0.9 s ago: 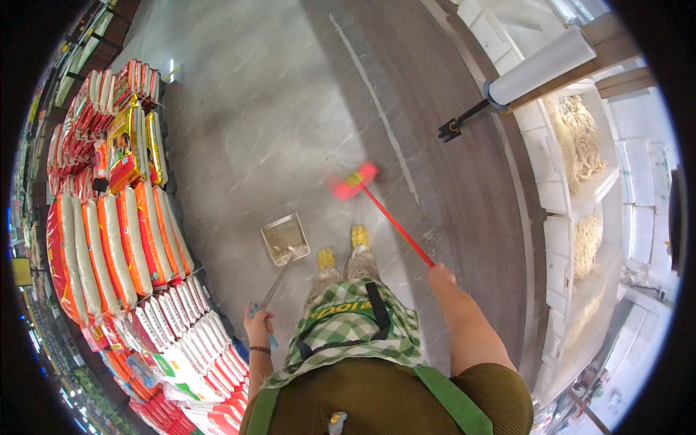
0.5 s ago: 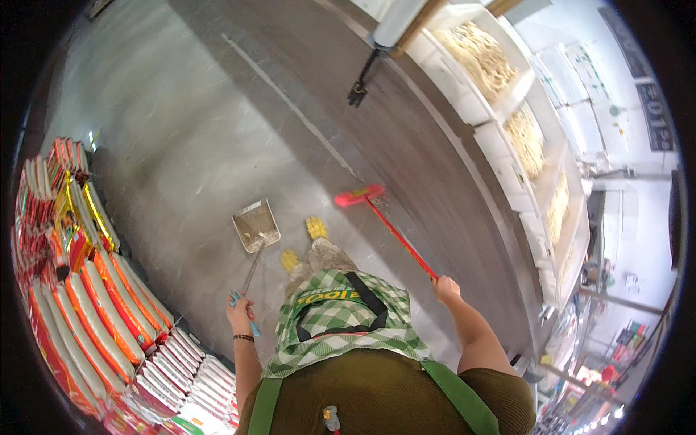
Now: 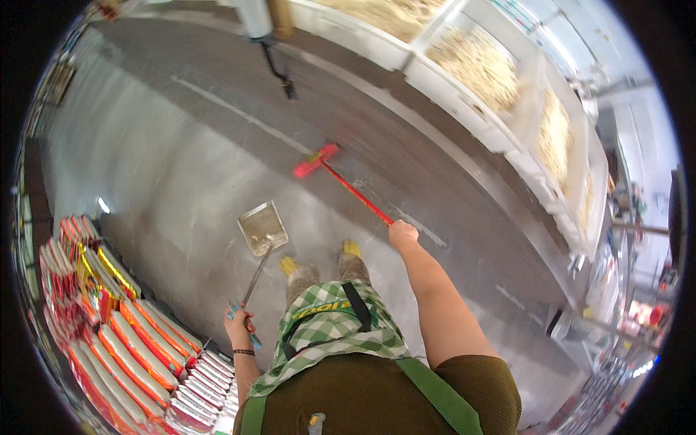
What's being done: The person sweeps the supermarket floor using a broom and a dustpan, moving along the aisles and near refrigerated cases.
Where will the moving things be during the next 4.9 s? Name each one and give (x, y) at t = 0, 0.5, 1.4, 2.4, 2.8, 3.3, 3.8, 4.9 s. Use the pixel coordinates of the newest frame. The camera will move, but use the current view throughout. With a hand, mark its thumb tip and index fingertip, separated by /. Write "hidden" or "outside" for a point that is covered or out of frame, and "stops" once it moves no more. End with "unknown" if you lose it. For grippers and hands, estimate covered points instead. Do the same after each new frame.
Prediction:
red broom: (334, 173) (414, 228) (419, 237) (377, 235) (417, 247) (434, 282) (373, 239) (400, 224)
long-handled metal dustpan: (263, 232) (325, 228) (375, 217) (382, 220) (388, 222) (392, 226) (394, 223) (328, 200)
left hand: (242, 312)/(240, 305) (283, 288)/(282, 283) (311, 243)/(314, 234) (383, 211)/(378, 209) (358, 220)/(355, 216) (362, 229)/(359, 226) (366, 239)/(361, 233) (278, 216)/(279, 212)
right hand: (392, 229)/(399, 232) (439, 299)/(440, 307) (399, 308)/(394, 314) (343, 297)/(338, 306) (383, 327)/(373, 334) (382, 303)/(383, 304) (355, 316)/(349, 329) (381, 283)/(376, 291)

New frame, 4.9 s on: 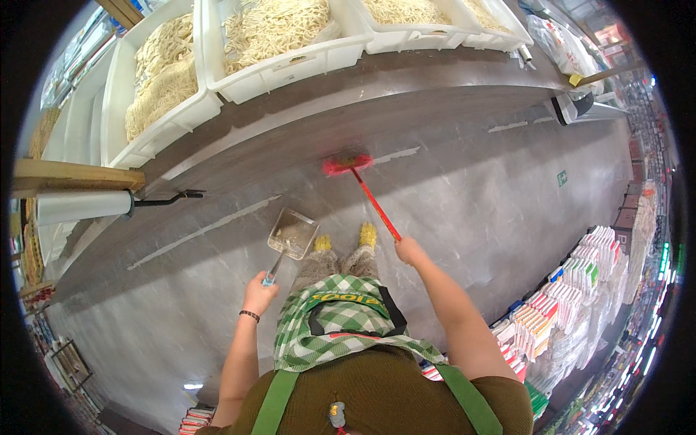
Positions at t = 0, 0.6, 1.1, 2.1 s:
red broom: (362, 185) (361, 193) (367, 190) (327, 202)
long-handled metal dustpan: (293, 236) (299, 217) (316, 208) (295, 229)
left hand: (275, 286)/(273, 282) (279, 270)/(276, 265) (308, 235)/(304, 231) (269, 257)/(266, 255)
right hand: (395, 241)/(399, 249) (403, 252)/(410, 260) (377, 255)/(381, 266) (356, 265)/(361, 275)

